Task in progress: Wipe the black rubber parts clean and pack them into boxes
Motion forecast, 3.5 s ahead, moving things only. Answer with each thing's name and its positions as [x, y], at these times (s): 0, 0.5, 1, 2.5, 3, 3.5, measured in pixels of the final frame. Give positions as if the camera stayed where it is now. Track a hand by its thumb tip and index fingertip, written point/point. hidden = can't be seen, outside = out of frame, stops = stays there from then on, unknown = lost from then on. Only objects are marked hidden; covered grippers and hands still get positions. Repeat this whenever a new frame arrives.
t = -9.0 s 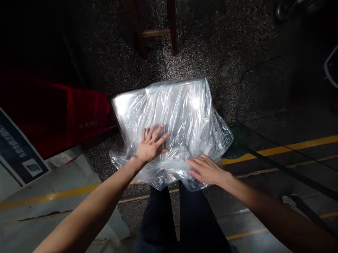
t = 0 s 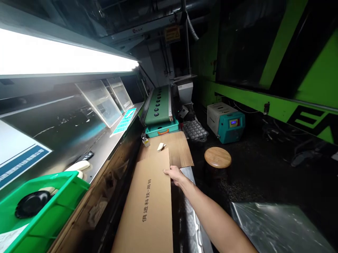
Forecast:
printed brown cardboard sheet: [148, 202] [308, 212] [314, 247] [264, 223] stops
right hand: [165, 170]/[166, 170] outside outside unknown

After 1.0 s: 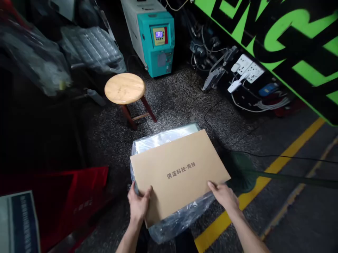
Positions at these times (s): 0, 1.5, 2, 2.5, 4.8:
printed brown cardboard sheet: [180, 172] [170, 155] stops

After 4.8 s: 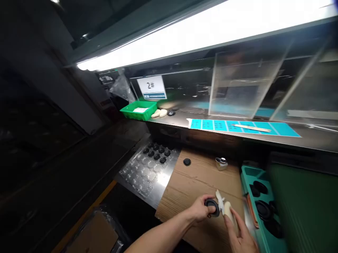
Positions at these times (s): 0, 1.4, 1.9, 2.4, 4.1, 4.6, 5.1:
round black rubber part: [212, 207] [168, 204] [167, 203] [167, 201] hidden hidden [198, 206]
cream wiping sponge: [228, 210] hidden hidden [172, 197] hidden hidden [204, 206]
left hand: [219, 211]/[215, 198] [163, 194]/[169, 197] unknown

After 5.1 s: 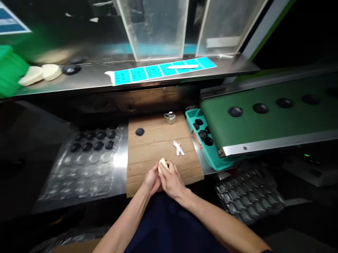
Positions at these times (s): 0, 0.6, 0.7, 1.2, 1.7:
round black rubber part: [158, 169] [138, 178] [135, 178] [135, 177] [145, 173]
cream wiping sponge: [163, 164] [172, 157] [169, 159] [139, 175] [157, 162]
left hand: [157, 165]/[164, 162] [130, 175]/[142, 168] [127, 175]/[138, 168] [131, 172]/[139, 168] [137, 170]/[144, 168]
right hand: [163, 171]/[161, 161] [171, 160]/[173, 154] [168, 162]/[170, 156] [143, 181]/[138, 173] [156, 170]/[154, 163]

